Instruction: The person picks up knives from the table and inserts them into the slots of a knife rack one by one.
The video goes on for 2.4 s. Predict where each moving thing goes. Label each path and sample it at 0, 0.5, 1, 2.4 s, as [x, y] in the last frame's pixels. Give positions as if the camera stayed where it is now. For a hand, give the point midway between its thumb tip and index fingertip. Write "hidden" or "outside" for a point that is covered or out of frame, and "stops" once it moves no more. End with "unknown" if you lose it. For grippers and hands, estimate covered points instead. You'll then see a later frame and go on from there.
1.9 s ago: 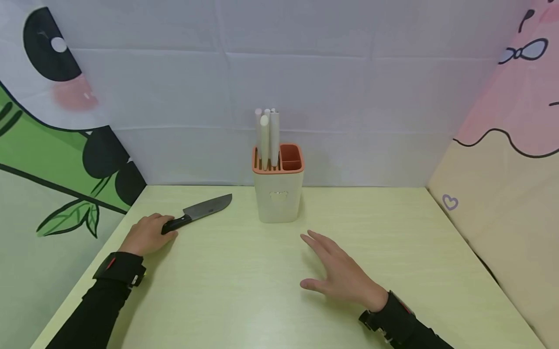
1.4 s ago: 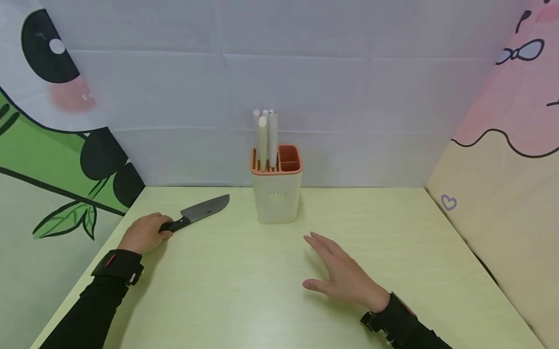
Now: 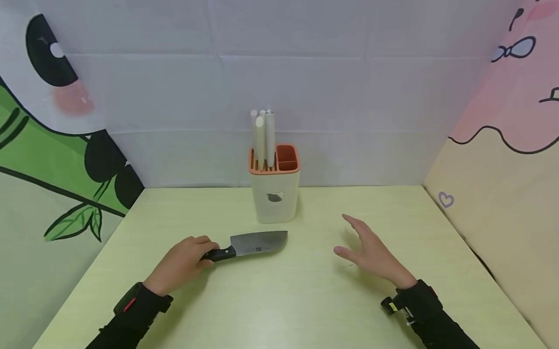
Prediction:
black-handled kitchen knife: [237, 248] [287, 239] [304, 242] [300, 243]
left hand: [207, 258] [254, 249] [273, 249] [248, 206]
right hand: [330, 232] [338, 219] unknown

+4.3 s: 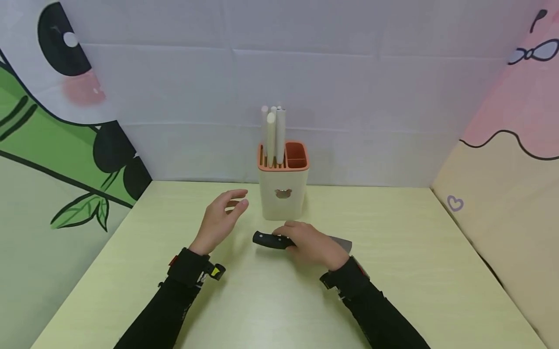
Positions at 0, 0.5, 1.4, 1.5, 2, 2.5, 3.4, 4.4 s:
black-handled kitchen knife: [303, 244] [300, 231] [310, 197] [309, 197] [308, 198] [307, 197] [308, 195] [285, 184]
left hand: [239, 197] [235, 199] [260, 194] [262, 196] [273, 191] [297, 160] [306, 162] [283, 151]
right hand: [272, 242] [277, 225] [302, 183] [302, 183] [300, 183] [299, 182] [299, 182] [302, 168]

